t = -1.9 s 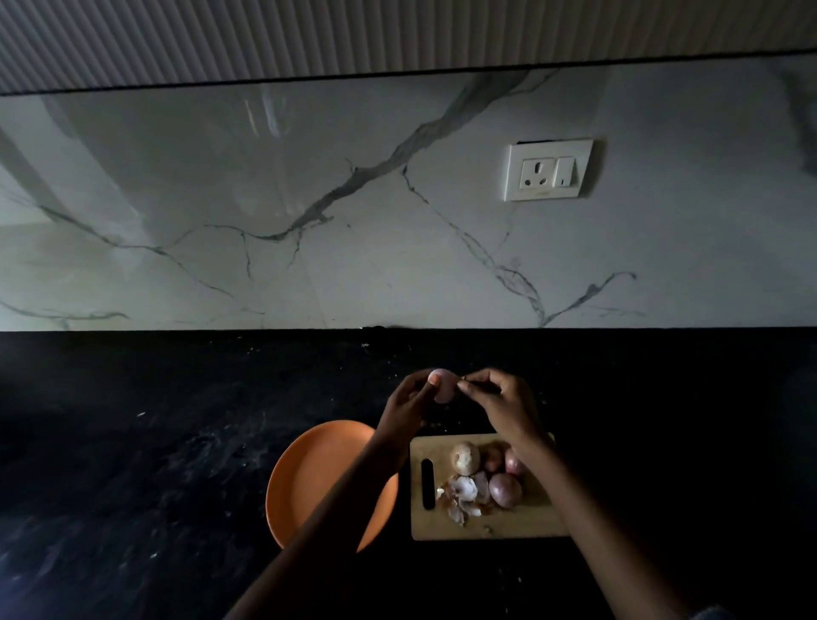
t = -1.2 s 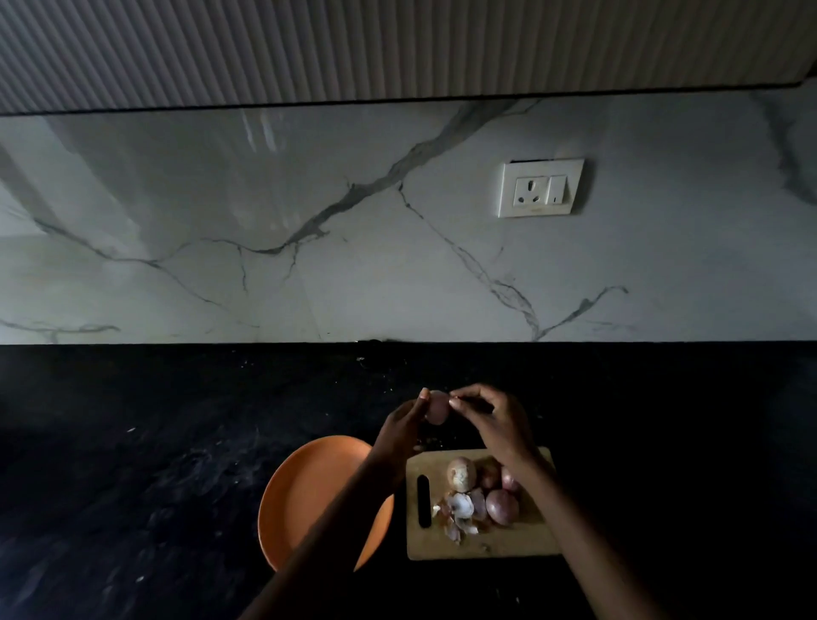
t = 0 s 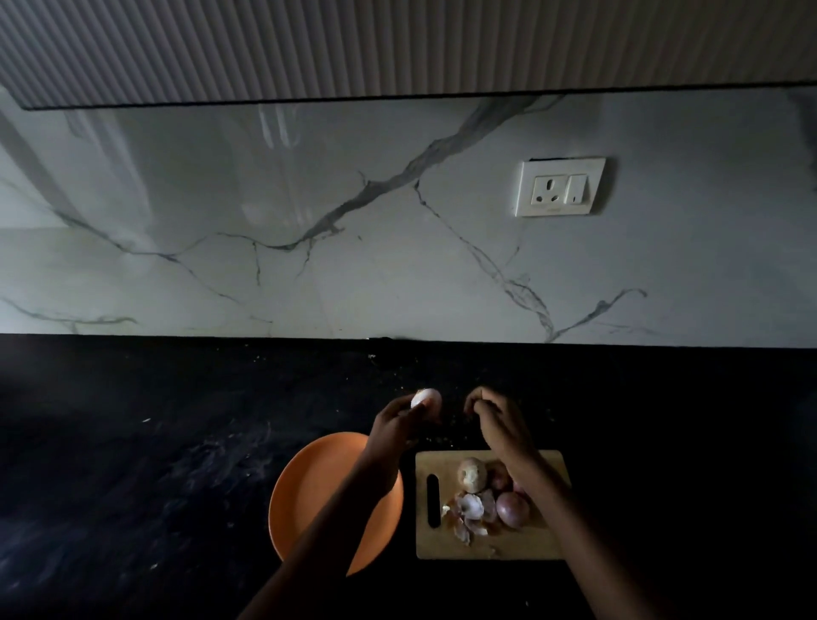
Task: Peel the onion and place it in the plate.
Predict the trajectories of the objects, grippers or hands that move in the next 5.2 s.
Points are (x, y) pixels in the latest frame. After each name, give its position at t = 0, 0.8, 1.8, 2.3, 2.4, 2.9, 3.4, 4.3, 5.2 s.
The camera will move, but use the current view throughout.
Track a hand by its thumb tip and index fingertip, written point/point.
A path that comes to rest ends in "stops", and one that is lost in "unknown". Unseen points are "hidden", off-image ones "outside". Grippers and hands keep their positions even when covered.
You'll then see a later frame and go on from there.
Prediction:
small peeled pale purple onion: (428, 404) (397, 427) (365, 470) (353, 531) (350, 544) stops
small round tan-pink onion: (472, 474) (472, 474) (472, 474) (472, 474) (472, 474) (466, 469) (449, 432) (442, 420) (439, 427)
left hand: (428, 404)/(431, 400) (393, 424)/(396, 425) unknown
right hand: (475, 407)/(464, 412) (392, 436)/(403, 414) (355, 468)/(368, 454) unknown

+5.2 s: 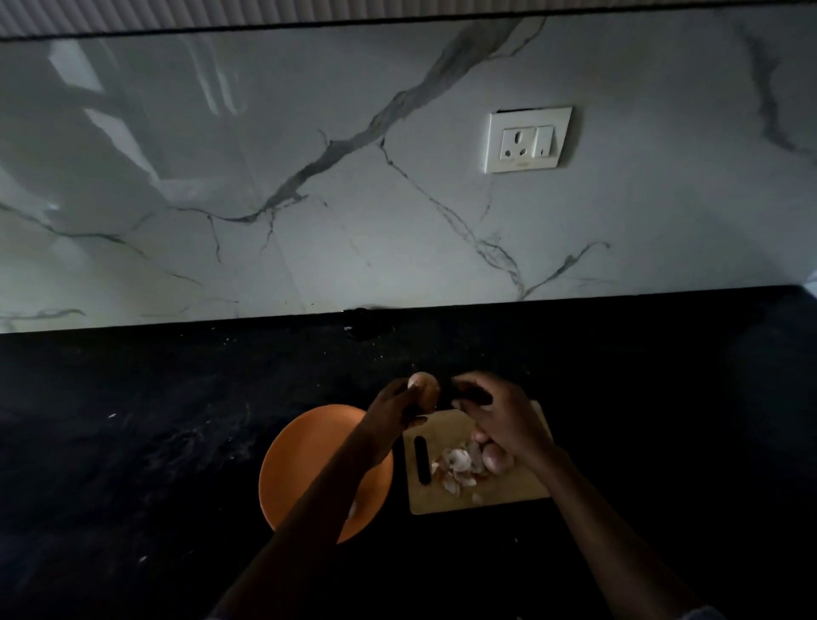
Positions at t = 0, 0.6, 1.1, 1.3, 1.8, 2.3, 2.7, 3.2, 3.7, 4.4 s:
small round tan-pink onion: (424, 389) (430, 374) (430, 378) (430, 381) (425, 382) (420, 378) (415, 372) (418, 373) (411, 368) (424, 381)
left hand: (421, 387)/(428, 389) (442, 392)/(430, 366) (438, 401)/(430, 366) (437, 405)/(429, 369) (431, 400)/(421, 370) (421, 400)/(416, 367) (420, 394)/(413, 363) (419, 395)/(415, 361) (416, 377)/(416, 360) (417, 364)/(432, 382)
right hand: (456, 402)/(453, 382) (457, 376)/(451, 374) (451, 380)/(450, 378) (462, 364)/(460, 364) (445, 384)/(443, 376) (438, 386)/(437, 382) (434, 376)/(434, 371) (440, 377)/(440, 372) (434, 377)/(429, 356) (443, 370)/(440, 366)

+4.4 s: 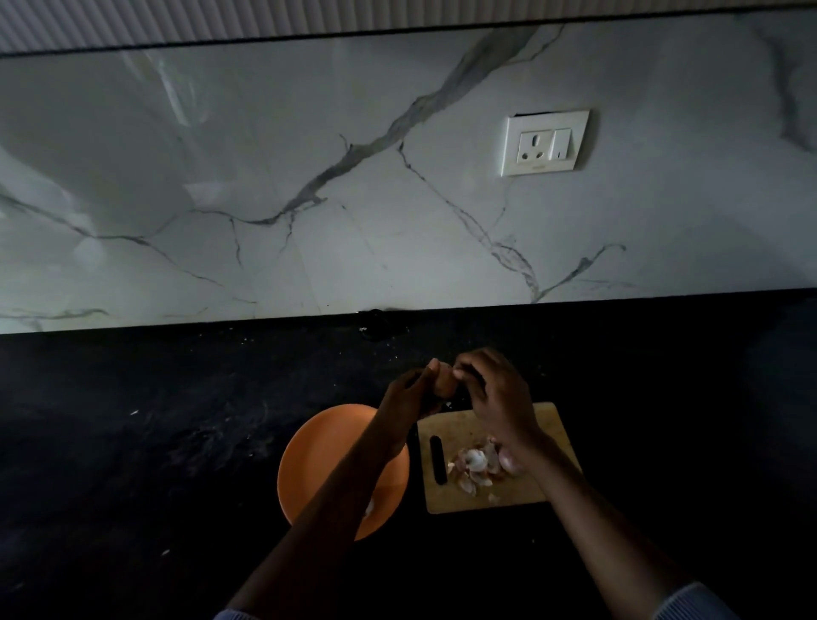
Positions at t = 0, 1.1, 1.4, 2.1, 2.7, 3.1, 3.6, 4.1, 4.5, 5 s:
left hand: (436, 363)/(450, 381) (439, 359)/(459, 380) (437, 358)/(459, 379) (454, 379)/(449, 365) (447, 376)/(451, 368) (432, 381)/(448, 370) (443, 384)/(449, 374) (437, 381)/(446, 375) (431, 381)/(437, 371) (439, 383)/(450, 377)
right hand: (461, 370)/(458, 366) (465, 376)/(462, 375) (467, 379)/(468, 375) (469, 367)/(466, 360) (470, 376)/(473, 358) (486, 386)/(482, 378) (466, 388)/(465, 368) (468, 393)/(479, 366) (483, 404)/(477, 390) (462, 391)/(464, 373)

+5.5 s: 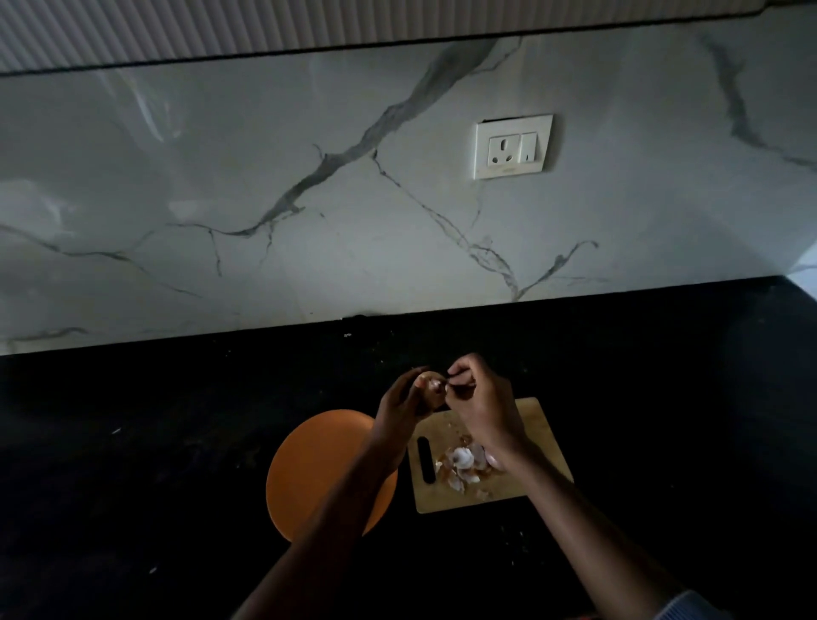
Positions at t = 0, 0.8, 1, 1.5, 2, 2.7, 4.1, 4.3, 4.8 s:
small round tan-pink onion: (431, 389) (432, 391) (432, 392) (432, 395) (434, 395) (432, 395) (435, 373) stops
right hand: (447, 390)/(452, 375) (447, 388)/(445, 380) (458, 385)/(453, 377) (446, 393)/(443, 386) (448, 393)/(447, 387) (463, 387)/(452, 371) (452, 371)/(452, 371) (450, 370)/(446, 361) (449, 379)/(445, 372)

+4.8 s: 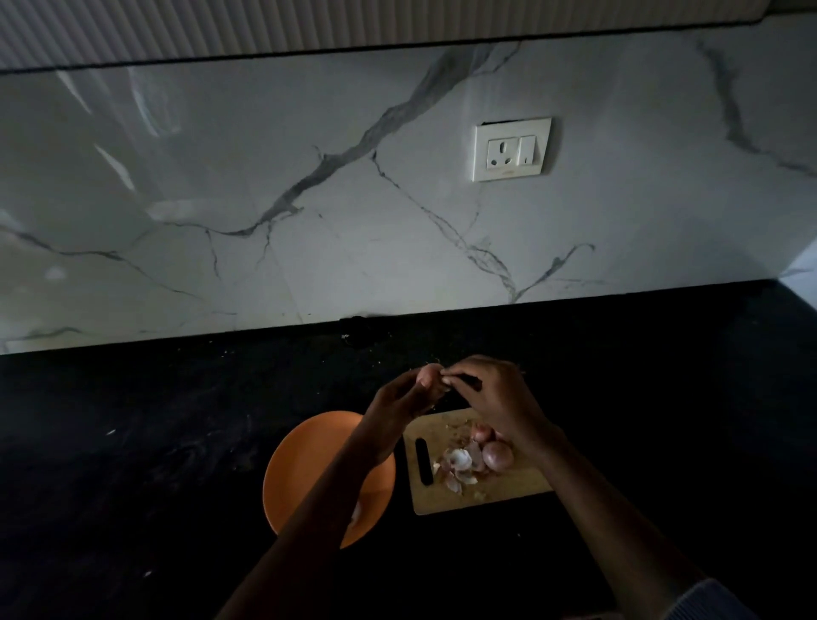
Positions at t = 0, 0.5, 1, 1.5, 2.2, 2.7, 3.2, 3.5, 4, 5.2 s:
left hand: (428, 382)/(439, 371) (422, 379)/(431, 374) (416, 375)/(429, 369) (420, 375)/(434, 369) (417, 375)/(429, 366) (419, 378)/(435, 371) (421, 380)/(437, 375) (409, 381)/(420, 373) (414, 386)/(424, 378) (422, 389)/(428, 385)
right hand: (448, 380)/(444, 373) (448, 384)/(445, 381) (444, 378)/(442, 362) (441, 380)/(442, 377) (442, 377)/(439, 362) (444, 379)/(442, 374) (446, 383)/(449, 380) (470, 392)/(463, 380) (459, 378)/(454, 368) (465, 380)/(462, 386)

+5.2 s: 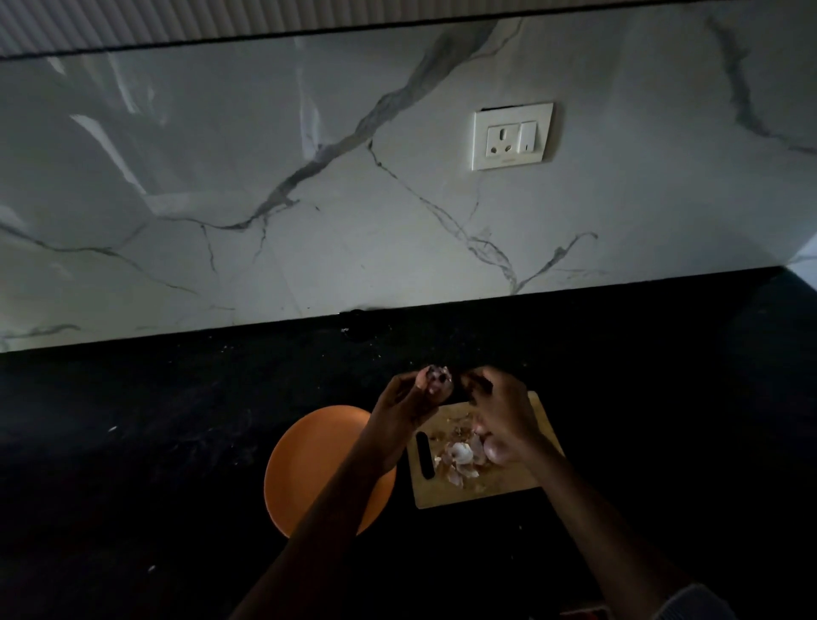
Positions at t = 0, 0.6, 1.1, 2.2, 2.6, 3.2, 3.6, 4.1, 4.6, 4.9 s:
left hand: (421, 384)/(428, 379) (430, 390)/(433, 384) (428, 387)/(440, 384) (425, 393)/(432, 383) (427, 395)/(431, 380) (422, 406)/(420, 390) (410, 393)/(416, 380) (422, 393)/(432, 380) stops
right hand: (465, 375)/(462, 380) (460, 371)/(457, 375) (447, 386)/(448, 382) (436, 380)/(435, 373) (441, 390)/(439, 373) (443, 393)/(451, 378) (466, 391)/(459, 388) (441, 383)/(438, 373) (448, 388)/(446, 384) (467, 379)/(458, 377)

